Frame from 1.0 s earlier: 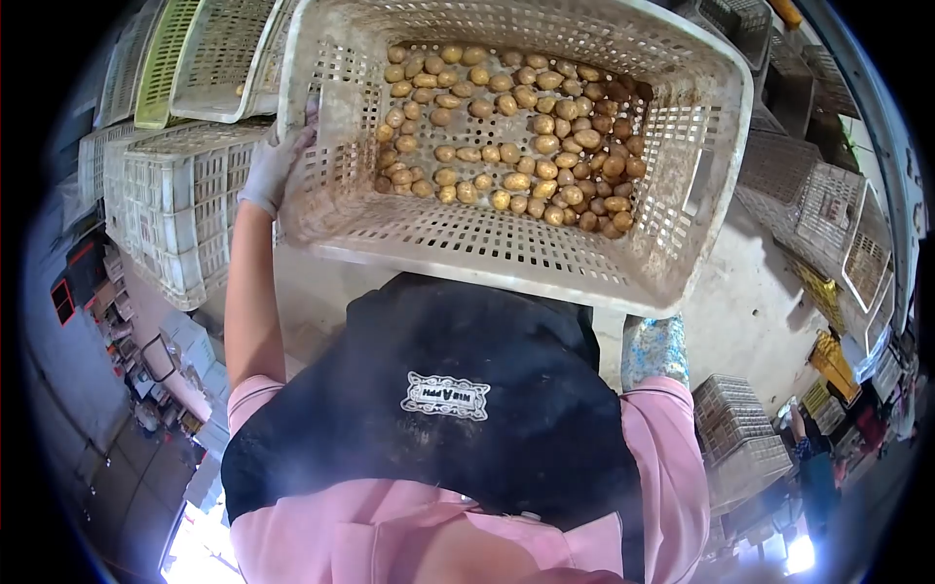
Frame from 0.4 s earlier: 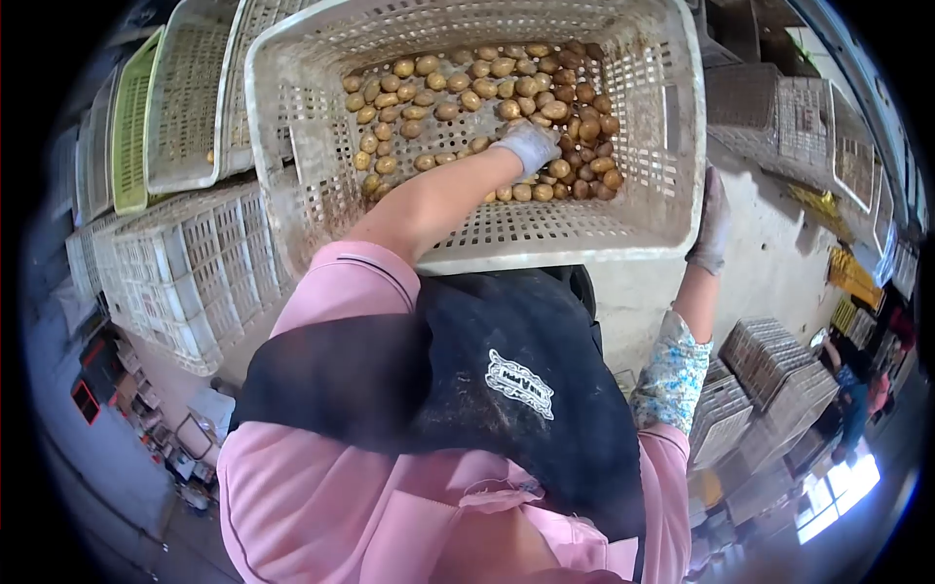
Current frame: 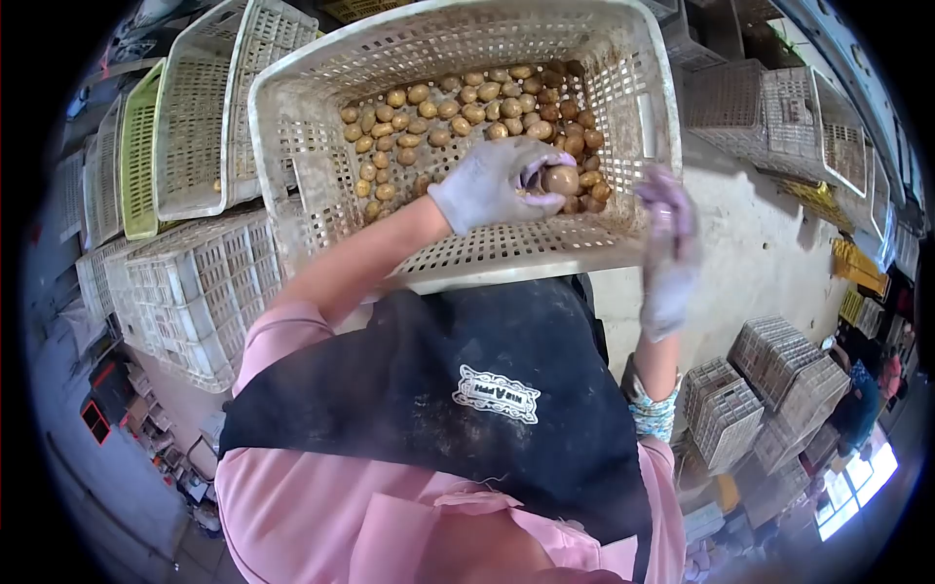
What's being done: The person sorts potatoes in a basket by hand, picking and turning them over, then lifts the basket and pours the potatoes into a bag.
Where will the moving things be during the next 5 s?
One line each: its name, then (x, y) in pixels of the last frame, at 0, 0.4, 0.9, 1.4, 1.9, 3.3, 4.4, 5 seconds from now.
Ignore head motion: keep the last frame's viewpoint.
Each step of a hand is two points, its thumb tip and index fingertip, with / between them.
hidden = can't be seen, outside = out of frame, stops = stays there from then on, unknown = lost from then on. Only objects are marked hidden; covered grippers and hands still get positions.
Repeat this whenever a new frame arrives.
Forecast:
round brown potato: (561, 180) (587, 206) hidden hidden hidden hidden hidden hidden
oval yellow potato: hidden hidden hidden hidden hidden hidden (541, 87) (557, 129)
pile of small potatoes: (475, 128) (475, 128) (475, 128) (475, 128) (494, 148) (504, 144) (521, 144) (521, 144)
left hand: (560, 205)/(567, 161) (587, 242)/(600, 171) (514, 195)/(516, 131) (411, 165)/(400, 141) (471, 70)/(446, 77) (577, 135)/(558, 125) (539, 100)/(554, 74) (555, 114)/(564, 110)
right hand: (651, 206)/(661, 169) (616, 162)/(571, 143) (839, 240)/(830, 209) (744, 148)/(747, 125) (659, 161)/(674, 137) (661, 157)/(671, 139) (661, 153)/(669, 133) (654, 142)/(673, 98)

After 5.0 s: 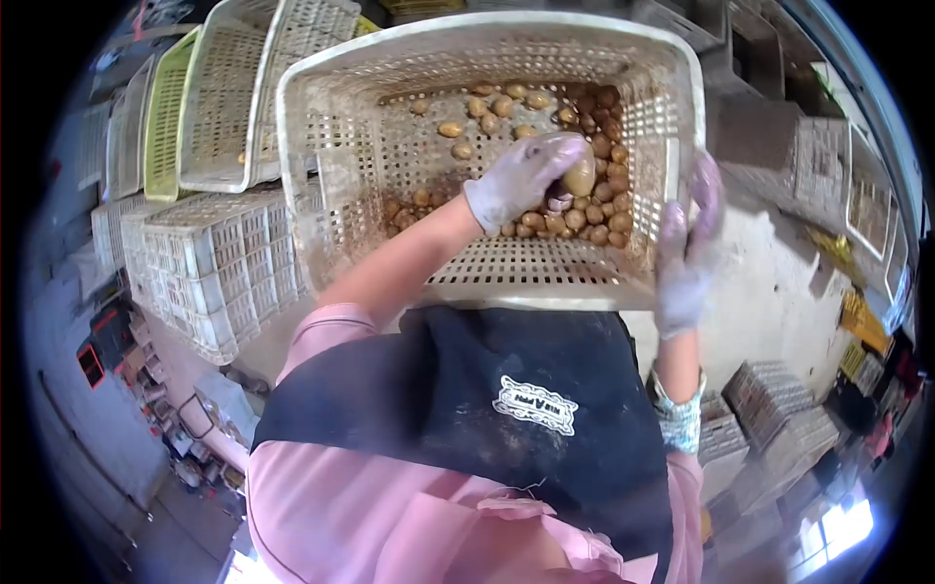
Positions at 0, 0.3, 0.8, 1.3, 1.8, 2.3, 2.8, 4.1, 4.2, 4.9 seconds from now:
white perforated plastic basket: (494, 164) (494, 164) (494, 164) (494, 164) (494, 164) (479, 181) (482, 228) (494, 161) (467, 145) (373, 140)
oval yellow potato: (579, 172) (578, 218) (492, 180) hidden hidden hidden hidden hidden hidden hidden
pile of small potatoes: (541, 190) (541, 190) (541, 190) (519, 168) (507, 167) (478, 177) (498, 212) (480, 195) (463, 187) (411, 219)
left hand: (578, 159)/(588, 152) (583, 178)/(598, 220) (507, 165)/(515, 174) (631, 169)/(613, 160) (395, 216)/(402, 212) (308, 212)/(311, 198) (321, 256)/(326, 222) (439, 235)/(459, 222) (444, 233)/(464, 218) (469, 213)/(487, 203)
right hand: (671, 205)/(700, 161) (616, 127)/(646, 84) (748, 213)/(731, 148) (676, 216)/(698, 190) (695, 197)/(707, 171) (707, 241)/(711, 221) (776, 337)/(785, 311) (767, 26)/(742, 5) outside (167, 137)/(183, 95)

